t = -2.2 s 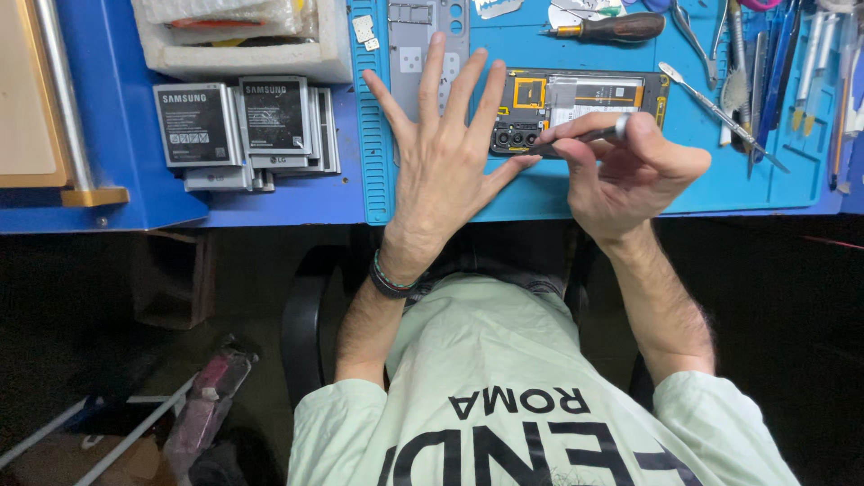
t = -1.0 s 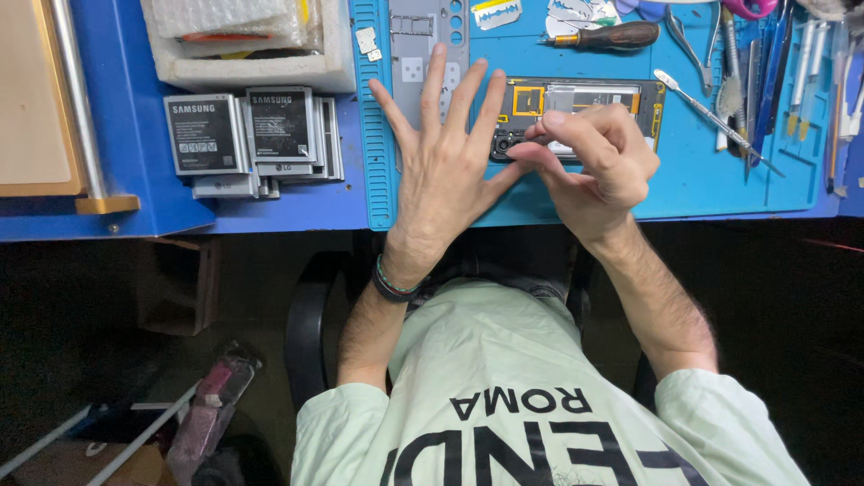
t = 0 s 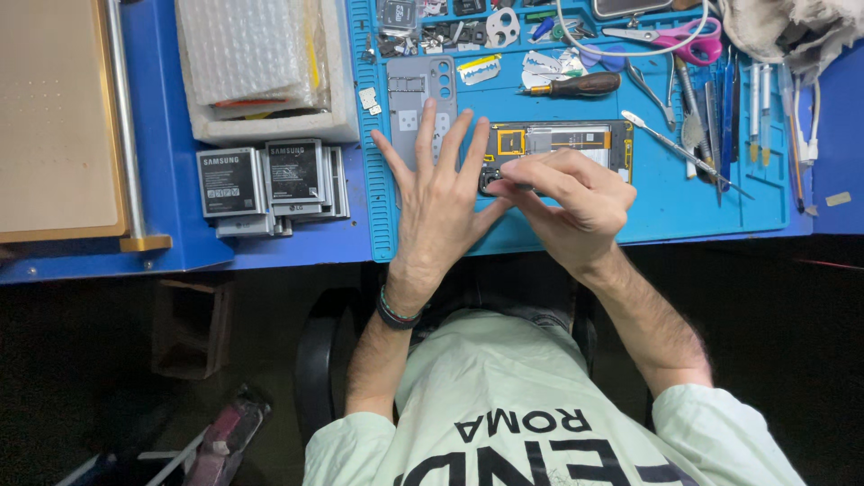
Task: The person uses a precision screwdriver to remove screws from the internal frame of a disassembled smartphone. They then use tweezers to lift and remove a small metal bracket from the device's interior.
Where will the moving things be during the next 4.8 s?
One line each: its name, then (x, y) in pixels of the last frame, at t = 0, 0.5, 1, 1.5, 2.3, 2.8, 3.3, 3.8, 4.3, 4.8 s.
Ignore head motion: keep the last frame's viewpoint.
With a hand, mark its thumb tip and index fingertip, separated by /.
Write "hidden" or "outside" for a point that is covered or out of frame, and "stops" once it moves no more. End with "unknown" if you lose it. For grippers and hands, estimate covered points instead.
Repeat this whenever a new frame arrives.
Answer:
slim dark precision screwdriver with silver cap: (502, 177) (501, 182) (490, 227) (480, 264) (595, 152) (542, 167) (530, 180) (524, 179) (511, 177) (512, 177)
left hand: (514, 193)/(484, 121) (531, 197)/(475, 118) (534, 196)/(476, 96) (475, 276)/(477, 258) (527, 198)/(493, 114) (529, 195)/(481, 117) (533, 192)/(482, 118) (531, 194)/(478, 117) stops
right hand: (493, 182)/(511, 170) (535, 173)/(511, 164) (465, 231)/(443, 212) (487, 193)/(474, 182) (568, 147)/(713, 113) (526, 175)/(575, 154) (516, 176)/(548, 175) (512, 177)/(536, 175) (515, 162)/(518, 158) (516, 164)/(519, 158)

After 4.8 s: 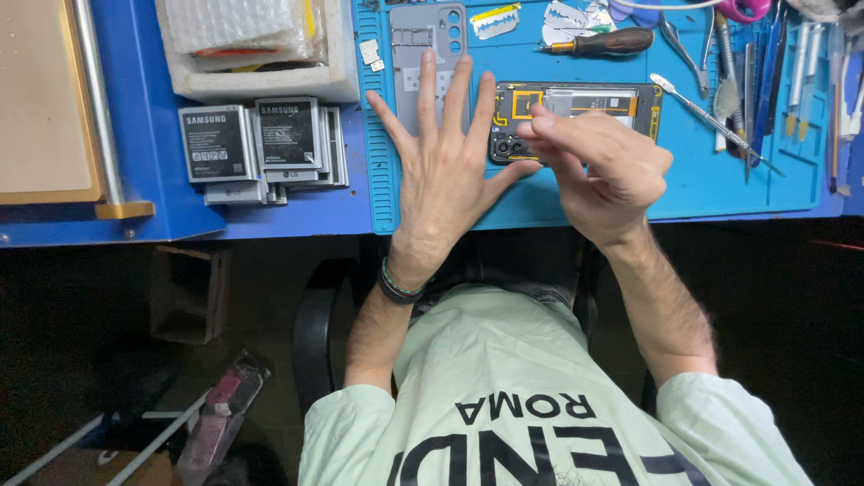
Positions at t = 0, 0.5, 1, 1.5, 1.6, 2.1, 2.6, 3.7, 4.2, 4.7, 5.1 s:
slim dark precision screwdriver with silver cap: (529, 144) (527, 144) (525, 134) (532, 139) (530, 137) (539, 142) (535, 141) hidden (670, 132) stops
brown-handled screwdriver with brass collar: (601, 43) (601, 43) (601, 43) (601, 43) (601, 43) (601, 43) (601, 43) (601, 43) (672, 73) (578, 168) (592, 157)
left hand: (545, 166)/(488, 75) (548, 167)/(488, 75) (546, 164)/(487, 74) (542, 164)/(488, 73) (543, 164)/(488, 73) (540, 162)/(490, 73) (541, 162)/(489, 74) (547, 166)/(493, 75) (547, 167)/(492, 74) (537, 166)/(491, 76) (534, 155)/(533, 104)
right hand: (534, 130)/(539, 123) (528, 137)/(528, 126) (554, 136)/(527, 122) (531, 140)/(544, 125) (542, 121)/(529, 107) (529, 145)/(551, 107) (542, 113)/(553, 97) (659, 54)/(666, 15) (685, 78)/(713, 34) (576, 175)/(601, 155) (599, 166)/(624, 141)

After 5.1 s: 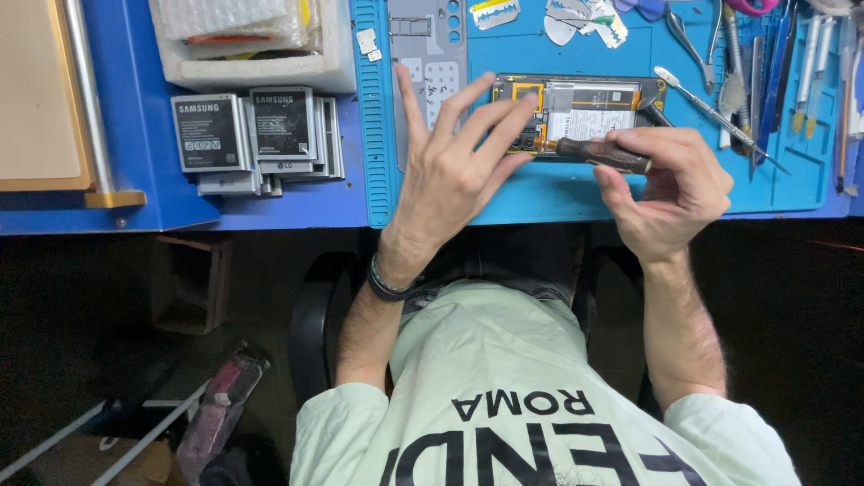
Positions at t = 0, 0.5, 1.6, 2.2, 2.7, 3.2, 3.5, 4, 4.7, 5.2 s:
slim dark precision screwdriver with silver cap: (661, 119) (661, 119) (684, 136) (616, 118) (529, 129) (501, 140) (498, 138) (502, 143) (501, 126) (505, 119)
brown-handled screwdriver with brass collar: (591, 153) (692, 110) (692, 56) stops
left hand: (533, 149)/(532, 97) (421, 110)/(433, 109) (549, 159)/(498, 66) (540, 159)/(499, 74) (540, 156)/(487, 74) (527, 161)/(487, 73) (529, 156)/(489, 76) (537, 158)/(489, 72) (540, 158)/(488, 70) (534, 154)/(489, 72)
right hand: (599, 161)/(624, 136) (696, 123)/(740, 100) (662, 137)/(677, 120) (573, 115)/(676, 62) (515, 139)/(569, 97) (499, 151)/(528, 106) (508, 132)/(518, 119) (524, 132)/(520, 127) (535, 115)/(514, 101) (519, 129)/(517, 120)

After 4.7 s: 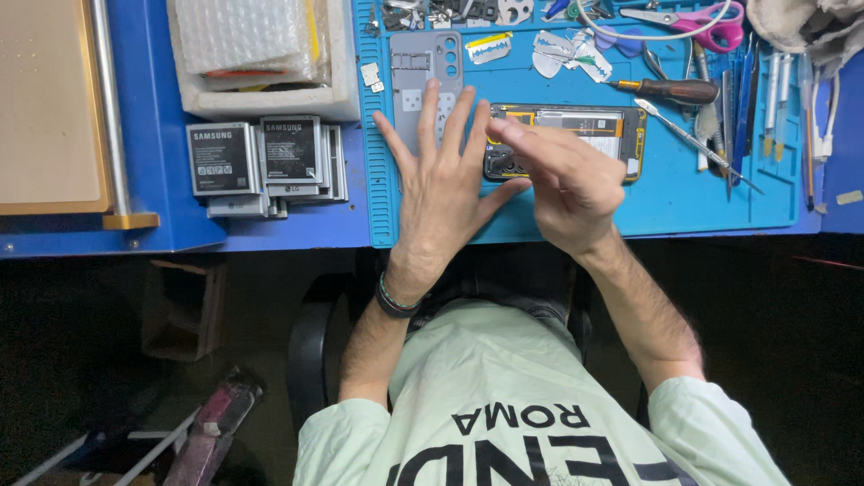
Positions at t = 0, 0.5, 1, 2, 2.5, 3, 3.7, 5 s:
slim dark precision screwdriver with silver cap: (499, 157) (504, 160) (492, 160) hidden hidden hidden (495, 156) (670, 148)
right hand: (527, 144)/(509, 132) (513, 157)/(512, 149) (520, 153)/(495, 143) (518, 162)/(484, 145) (503, 172)/(499, 166) (525, 156)/(494, 144) (514, 155)/(495, 133) (652, 121)/(663, 101)

